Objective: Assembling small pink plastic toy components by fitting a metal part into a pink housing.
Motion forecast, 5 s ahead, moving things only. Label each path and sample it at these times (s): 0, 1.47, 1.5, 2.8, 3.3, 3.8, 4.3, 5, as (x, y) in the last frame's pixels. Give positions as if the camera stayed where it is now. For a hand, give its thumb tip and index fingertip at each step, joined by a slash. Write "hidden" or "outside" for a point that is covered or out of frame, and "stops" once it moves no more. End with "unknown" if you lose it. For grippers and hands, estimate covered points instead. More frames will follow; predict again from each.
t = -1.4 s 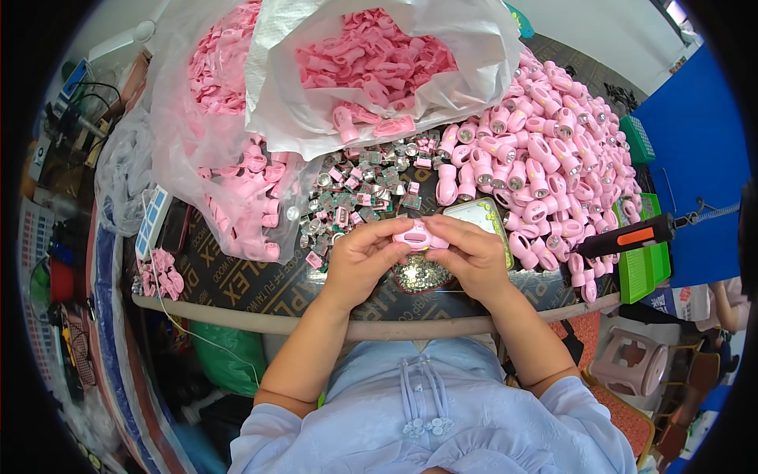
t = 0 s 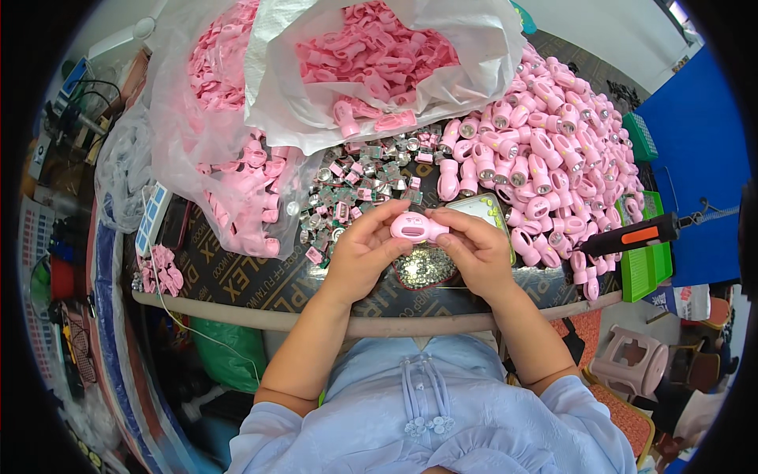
pink toy flashlight: (418, 229) (427, 230) (427, 230) (423, 234) (437, 224) (444, 218) (435, 227) (432, 233)
left hand: (407, 246)/(406, 208) (408, 247)/(398, 232) (409, 247)/(399, 233) (406, 246)/(397, 234) (405, 246)/(399, 237) (410, 249)/(410, 246) (400, 230)/(399, 224) (402, 236)/(402, 229)
right hand: (438, 239)/(434, 216) (435, 249)/(432, 218) (434, 249)/(431, 218) (427, 254)/(429, 222) (438, 246)/(443, 211) (449, 240)/(453, 205) (443, 247)/(442, 214) (436, 253)/(434, 218)

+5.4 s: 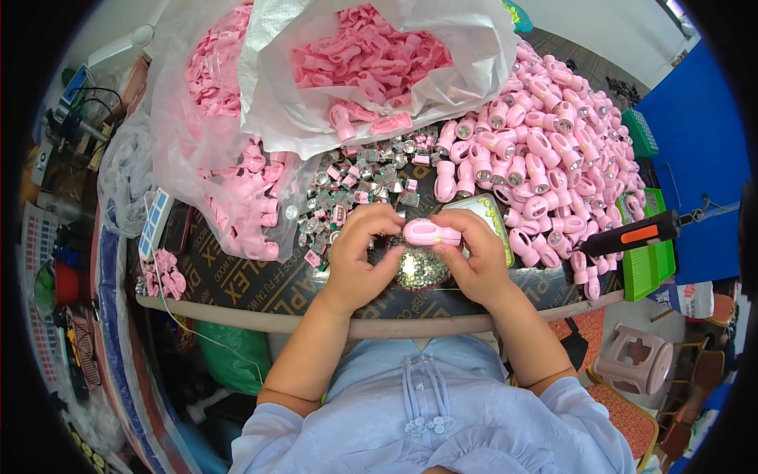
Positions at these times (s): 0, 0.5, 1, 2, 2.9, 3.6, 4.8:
pink lower housing half: hidden hidden hidden hidden (401, 254) (399, 263) (403, 271)
small pink and metal battery module: hidden hidden hidden (423, 181) (400, 228) (403, 253) (404, 269)
left hand: (407, 246)/(404, 224) (419, 260)/(424, 228) (414, 238)/(413, 228) (367, 199)/(364, 181) (400, 267)/(405, 251) (395, 260)/(392, 252) (404, 277)/(412, 258)
right hand: (435, 245)/(438, 219) (431, 256)/(431, 230) (439, 226)/(438, 220) (424, 191)/(430, 177) (403, 232)/(399, 217) (411, 268)/(403, 250) (438, 257)/(428, 235)

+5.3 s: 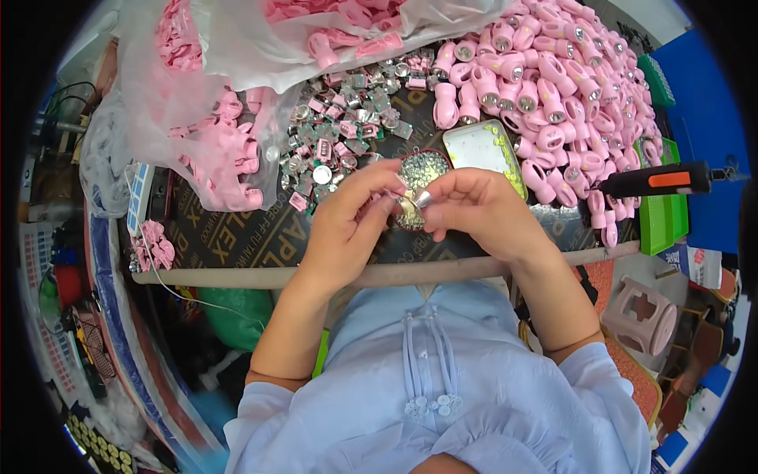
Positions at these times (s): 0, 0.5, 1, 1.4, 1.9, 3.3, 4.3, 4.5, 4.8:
pink lower housing half: (394, 197) (399, 193) (397, 199) (394, 202) (396, 199) (398, 185) (393, 169) (379, 158) (389, 155)
small pink and metal battery module: (401, 204) (400, 199) (399, 195) (394, 200) (394, 199) (401, 182) (393, 161) (392, 157) (390, 152)
small silver reflector cup: (422, 199) (422, 203) (416, 197) (413, 195) (410, 190) (411, 173) (404, 154) (392, 144) (403, 145)
left hand: (389, 204)/(397, 185) (392, 207)/(393, 195) (394, 213)/(394, 203) (401, 212)/(400, 186) (400, 210)/(400, 184) (397, 178)/(401, 166) (388, 159)/(387, 158) (377, 152)/(376, 151) (378, 157)/(380, 148)
right hand: (428, 212)/(423, 200) (431, 205)/(427, 210) (421, 207)/(424, 199) (419, 205)/(421, 197) (414, 201)/(419, 195) (484, 189)/(484, 181) (424, 194)/(407, 173) (418, 162)/(396, 148) (370, 26)/(361, 11)

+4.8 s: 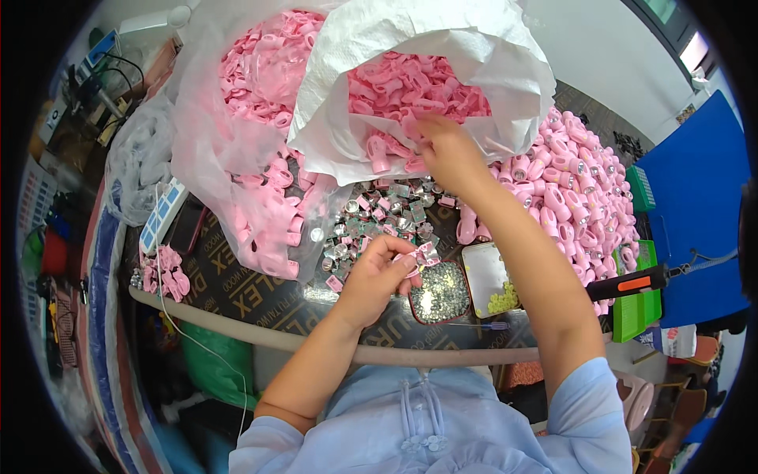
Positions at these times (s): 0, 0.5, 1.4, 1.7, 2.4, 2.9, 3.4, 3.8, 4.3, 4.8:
pink lower housing half: (417, 258) (409, 260) (413, 265) (415, 268) (417, 273) (417, 273) (419, 273) (427, 281) (436, 289) (441, 296)
small pink and metal battery module: (418, 256) (404, 260) (407, 263) (409, 264) (410, 269) (412, 270) (413, 270) (421, 279) (431, 286) (438, 293)
small silver reflector cup: (430, 252) (425, 252) (430, 263) (433, 265) (434, 271) (435, 272) (436, 272) (444, 282) (452, 290) (457, 299)
pink upper housing half: hidden hidden hidden hidden (448, 172) (455, 222) (459, 226) (443, 226) (358, 218) (353, 242)
pink housing half: hidden hidden hidden hidden (423, 189) (434, 223) (434, 223) (426, 227) (352, 222) hidden
left hand: (409, 259)/(411, 251) (410, 277)/(405, 247) (416, 283)/(410, 252) (418, 283)/(412, 251) (419, 289)/(415, 258) (418, 290)/(414, 259) (418, 290)/(415, 259) (426, 297)/(425, 268) (434, 306)/(437, 276) (440, 309)/(443, 285)
right hand: (418, 142)/(413, 125) (434, 159)/(423, 136) (417, 143)/(426, 147) (424, 147)/(427, 140) (440, 184)/(445, 159) (463, 231)/(456, 206) (465, 240)/(466, 215) (445, 244)/(447, 219) (364, 220)/(365, 222) (361, 237)/(359, 238)

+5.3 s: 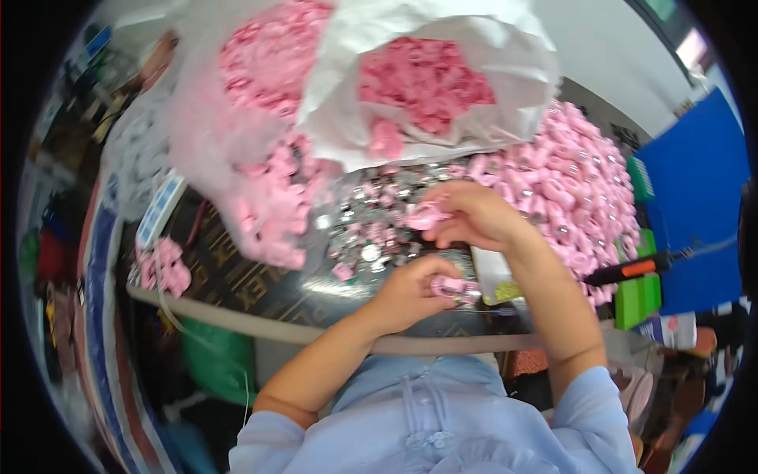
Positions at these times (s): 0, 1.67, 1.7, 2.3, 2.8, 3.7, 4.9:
pink lower housing half: (455, 289) (448, 285) (448, 285) (438, 263) (436, 262) (438, 263) (449, 269)
small pink and metal battery module: (450, 286) (443, 283) (444, 283) (433, 261) (431, 260) hidden hidden
small silver reflector cup: (471, 293) (465, 288) (465, 288) (456, 262) (454, 260) hidden hidden
pink upper housing half: (428, 216) (449, 205) (449, 205) (450, 210) (483, 224) (437, 258) (449, 263)
left hand: (452, 305)/(458, 278) (447, 298)/(451, 273) (447, 298)/(451, 273) (438, 282)/(436, 250) (437, 279)/(434, 247) (437, 278)/(428, 239) (439, 276)/(442, 242)
right hand: (439, 205)/(422, 204) (457, 225)/(456, 206) (459, 225)/(458, 207) (465, 210)/(459, 199) (483, 232)/(477, 208) (457, 271)/(452, 247) (453, 281)/(456, 248)

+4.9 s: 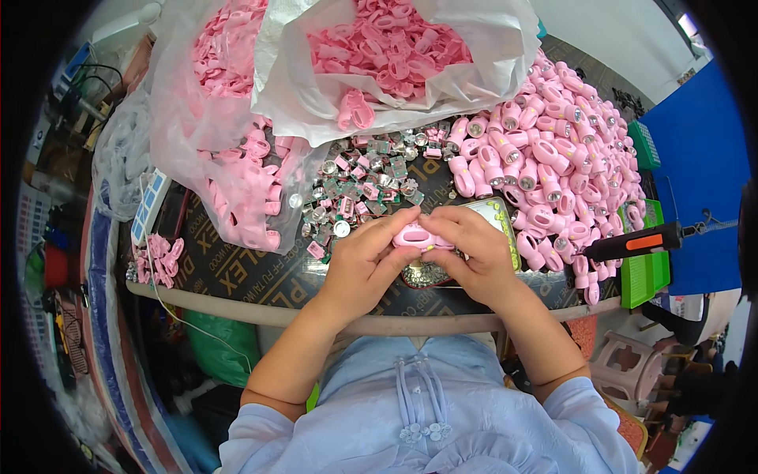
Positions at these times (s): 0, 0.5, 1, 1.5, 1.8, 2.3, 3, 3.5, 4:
pink lower housing half: (422, 243) (428, 248) (466, 239) (464, 241) (457, 241) (456, 240) (461, 233) (457, 246) (570, 122)
pink upper housing half: (422, 236) (427, 239) (467, 231) (465, 232) (458, 233) (457, 231) (461, 224) (458, 239) (569, 118)
left hand: (412, 251)/(414, 213) (398, 246)/(412, 218) (426, 261)/(435, 251) (423, 237)/(424, 230) (421, 240)/(423, 232) (429, 246)/(426, 217) (437, 244)/(427, 223) (445, 259)/(451, 223) outside
right hand: (428, 256)/(426, 220) (432, 260)/(429, 222) (468, 250)/(473, 218) (467, 251)/(471, 217) (459, 253)/(462, 217) (457, 252)/(466, 216) (466, 247)/(478, 214) (460, 257)/(466, 223) (561, 139)/(584, 127)

